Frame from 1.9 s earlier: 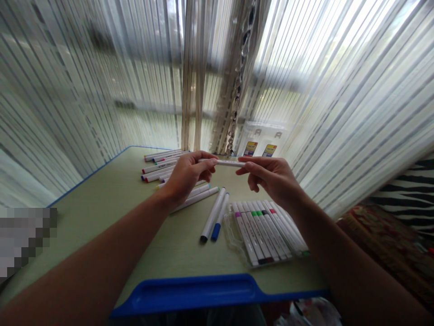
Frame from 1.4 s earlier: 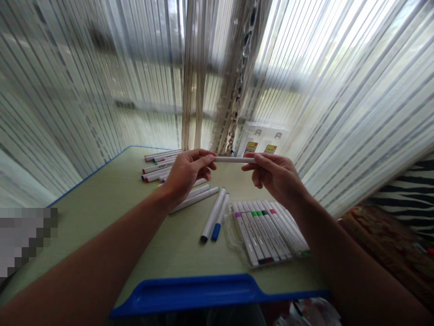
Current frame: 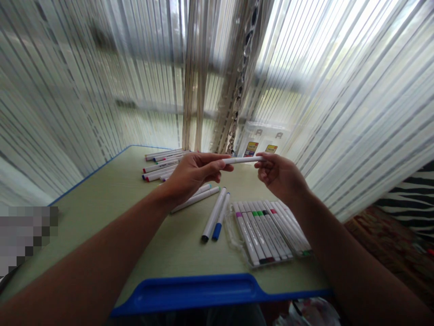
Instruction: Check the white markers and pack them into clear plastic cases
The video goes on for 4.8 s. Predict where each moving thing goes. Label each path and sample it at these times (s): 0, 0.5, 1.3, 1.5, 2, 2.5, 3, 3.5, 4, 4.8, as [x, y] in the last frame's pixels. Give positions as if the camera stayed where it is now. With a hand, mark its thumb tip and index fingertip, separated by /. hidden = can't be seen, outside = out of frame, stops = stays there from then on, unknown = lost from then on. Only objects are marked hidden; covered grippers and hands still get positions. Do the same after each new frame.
white marker with olive-green end: [239, 160] [238, 162] [233, 165] [233, 169] [235, 177] [236, 176] [232, 169] [232, 167] [234, 161] [240, 158]
left hand: [229, 165]/[232, 159] [226, 166]/[226, 165] [226, 167]/[224, 168] [229, 171]/[225, 171] [237, 182]/[231, 180] [236, 180]/[236, 177] [225, 167]/[226, 168] [221, 164]/[222, 165] [217, 160]/[219, 161] [225, 162]/[230, 157]
right hand: [261, 155]/[259, 155] [256, 155]/[251, 158] [249, 161]/[245, 163] [242, 168]/[243, 169] [231, 181]/[239, 180] [231, 178]/[239, 179] [238, 171]/[236, 170] [244, 166]/[238, 165] [254, 157]/[245, 158] [262, 146]/[256, 154]

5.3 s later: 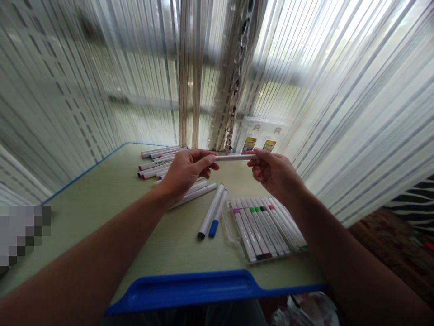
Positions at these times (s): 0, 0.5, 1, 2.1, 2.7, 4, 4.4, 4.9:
white marker with olive-green end: [234, 158] [231, 162] [229, 169] [231, 166] [229, 159] [234, 160] [235, 165] [232, 173]
left hand: [219, 158]/[218, 159] [222, 163]/[219, 165] [226, 171]/[224, 173] [225, 166]/[224, 164] [212, 153]/[215, 156] [219, 158]/[223, 155] [225, 165]/[223, 162] [230, 174]/[224, 172]
right hand: [251, 149]/[247, 154] [246, 155]/[244, 159] [234, 169]/[237, 169] [232, 170]/[233, 171] [245, 155]/[236, 158] [242, 160]/[240, 161] [235, 169]/[236, 167] [229, 174]/[234, 176]

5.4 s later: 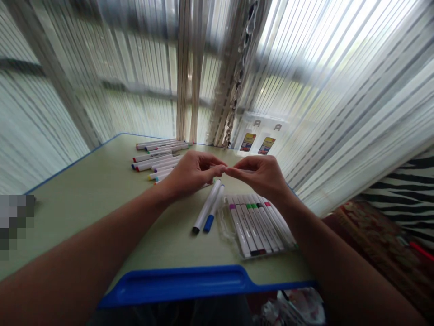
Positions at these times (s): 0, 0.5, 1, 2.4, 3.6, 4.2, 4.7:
white marker with olive-green end: [229, 169] [230, 165] [229, 157] [234, 149] [229, 163] [228, 169] [230, 159]
left hand: [230, 172]/[229, 173] [228, 167]/[230, 167] [215, 152]/[219, 155] [214, 147]/[220, 149] [224, 163]/[220, 167] [231, 170]/[225, 172] [221, 157]/[222, 162]
right hand: [227, 173]/[233, 174] [228, 168]/[233, 172] [239, 157]/[236, 159] [257, 143]/[249, 146] [235, 161]/[240, 164] [226, 170]/[232, 172] [240, 156]/[237, 162]

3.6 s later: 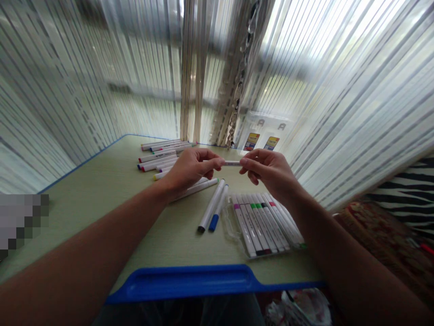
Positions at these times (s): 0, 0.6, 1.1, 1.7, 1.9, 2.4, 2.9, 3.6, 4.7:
white marker with olive-green end: [232, 163] [231, 169] [233, 159] [233, 152] [234, 152] [230, 162] [230, 169] [227, 169] [275, 140]
left hand: [227, 163]/[223, 167] [234, 170]/[228, 172] [224, 157]/[225, 162] [210, 145]/[219, 148] [213, 147]/[219, 148] [228, 161]/[216, 163] [235, 169]/[222, 170] [213, 147]/[219, 152] [211, 145]/[216, 150]
right hand: [238, 161]/[243, 164] [229, 170]/[235, 172] [243, 156]/[240, 162] [253, 150]/[246, 151] [252, 150]/[245, 152] [238, 162]/[236, 162] [230, 170]/[235, 174] [228, 177]/[228, 179] [272, 139]/[268, 144]

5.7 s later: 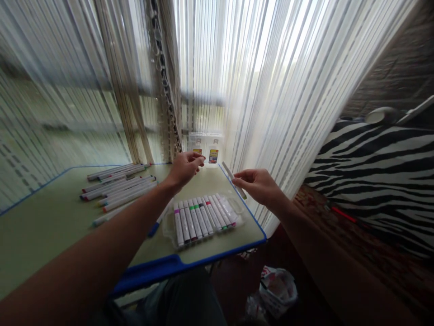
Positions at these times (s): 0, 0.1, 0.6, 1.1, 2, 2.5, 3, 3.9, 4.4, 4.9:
white marker with olive-green end: [234, 180] [231, 181] [230, 200] [228, 209] [231, 208] [232, 212] [226, 212] stops
white marker with dark end: [154, 219] [154, 219] [154, 219] [154, 219] [154, 219] [154, 219] [154, 219] [154, 219] [131, 221] [130, 220]
left hand: [205, 160]/[206, 162] [217, 164]/[217, 165] [228, 186]/[228, 187] [225, 193]/[224, 194] [223, 194]/[222, 196] [221, 199]/[224, 199] [215, 194]/[225, 198] [157, 205]/[163, 197] [153, 222]/[155, 207] [162, 225]/[162, 199]
right hand: [231, 180]/[231, 179] [233, 185]/[232, 182] [234, 204]/[229, 198] [229, 205]/[226, 208] [235, 214]/[231, 213] [238, 228]/[232, 222] [240, 232]/[234, 224] [205, 194]/[205, 189] [158, 202]/[164, 205] [159, 207]/[158, 203]

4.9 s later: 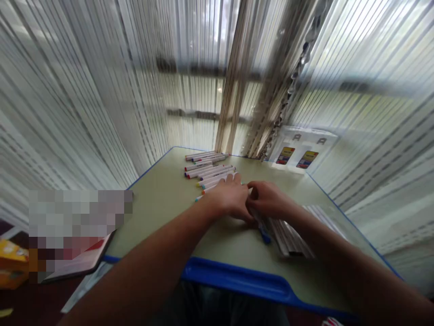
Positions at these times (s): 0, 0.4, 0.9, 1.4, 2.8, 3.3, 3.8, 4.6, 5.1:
white marker with blue cap: [258, 220] [248, 194] [273, 159] [281, 165] [282, 174] [279, 170] [273, 173] [270, 176] [270, 177]
left hand: [256, 224]/[248, 193] [245, 179]/[244, 178] [267, 166]/[265, 167] [261, 165]/[264, 165] [265, 171]/[267, 174] [263, 173]/[262, 169] [263, 173]/[260, 175] [269, 180]/[265, 178] [268, 176]/[265, 180]
right hand: [247, 201]/[243, 196] [251, 178]/[250, 175] [289, 148]/[288, 154] [299, 163]/[291, 170] [299, 168]/[292, 173] [298, 168]/[293, 171] [294, 171]/[287, 172] [288, 174]/[282, 176] [287, 176]/[281, 176]

